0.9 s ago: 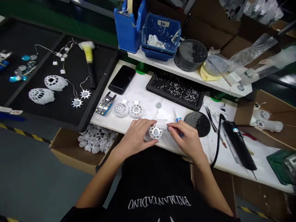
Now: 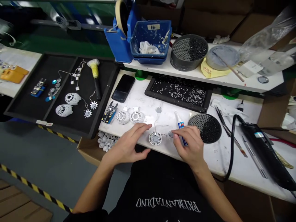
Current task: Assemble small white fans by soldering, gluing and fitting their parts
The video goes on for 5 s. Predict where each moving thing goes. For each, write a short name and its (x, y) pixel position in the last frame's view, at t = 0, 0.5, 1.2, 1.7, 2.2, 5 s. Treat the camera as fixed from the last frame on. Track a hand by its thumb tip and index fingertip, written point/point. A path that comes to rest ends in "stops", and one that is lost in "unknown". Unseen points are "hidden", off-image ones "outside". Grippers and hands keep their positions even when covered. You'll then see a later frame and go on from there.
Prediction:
white lattice fan cover with center hole: (136, 117) (139, 121) (156, 139) (157, 139) (157, 138) (160, 136)
black electric screwdriver: (267, 154) (267, 154) (267, 154) (267, 154) (267, 154) (272, 120)
left hand: (148, 147)/(153, 125) (142, 131)/(141, 111) (155, 149)/(160, 131) (156, 146)/(161, 131) (155, 148)/(159, 130) (163, 143)/(158, 128)
right hand: (175, 135)/(173, 133) (176, 136)/(173, 135) (156, 148)/(158, 132) (156, 146)/(158, 132) (156, 145)/(159, 132) outside/(259, 95)

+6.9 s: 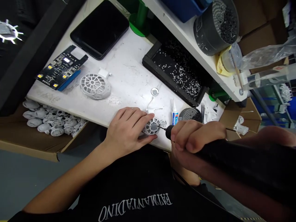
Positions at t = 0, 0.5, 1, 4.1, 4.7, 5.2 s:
black electric screwdriver: hidden (232, 147) (271, 152) outside (254, 144) (222, 137)
left hand: (156, 135)/(153, 116) (156, 134)/(153, 116) (155, 133)/(152, 117) (153, 130)/(151, 116) (153, 134)/(154, 116) (150, 131)/(152, 113)

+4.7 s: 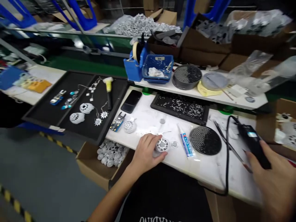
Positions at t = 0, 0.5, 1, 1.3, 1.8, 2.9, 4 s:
black electric screwdriver: outside (257, 153) stops
blue and white glue tube: (186, 143) (186, 143) (189, 142) (180, 144) (182, 148) (205, 139) (170, 140)
left hand: (166, 152)/(163, 137) (163, 150)/(162, 136) (165, 154)/(158, 134) (174, 165)/(178, 168) (174, 162)/(172, 174) (166, 157)/(160, 141) (167, 145)/(158, 134)

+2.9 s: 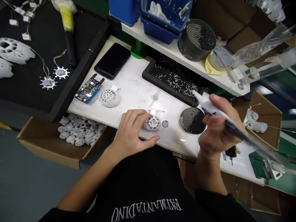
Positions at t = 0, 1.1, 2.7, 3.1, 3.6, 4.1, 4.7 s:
blue and white glue tube: (222, 118) (166, 116) (165, 120) (163, 119) (163, 119) (163, 119) (165, 121)
left hand: (158, 138)/(152, 120) (158, 125)/(149, 112) stops
right hand: (213, 116)/(204, 101) (169, 119)/(171, 124) (168, 128)/(183, 135) (172, 123)/(183, 134) unknown

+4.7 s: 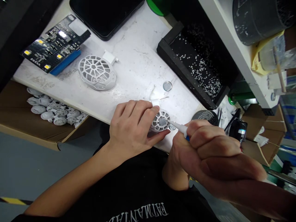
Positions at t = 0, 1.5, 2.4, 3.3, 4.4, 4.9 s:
blue and white glue tube: (187, 133) (270, 168) hidden outside (211, 206) hidden

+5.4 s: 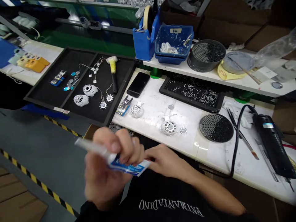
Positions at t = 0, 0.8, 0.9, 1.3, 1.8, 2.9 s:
blue and white glue tube: (123, 162) (184, 124) (183, 125) (184, 132) (176, 139) (171, 146)
left hand: (96, 140)/(121, 151) (170, 144)/(163, 155) (170, 144)/(163, 154) (172, 143)/(164, 153) (172, 143)/(163, 153) (170, 141)/(163, 154)
right hand: (143, 159)/(144, 165) (174, 145)/(178, 156) (173, 146)/(180, 159) (172, 146)/(178, 157) (170, 146)/(174, 151) (175, 138)/(170, 129)

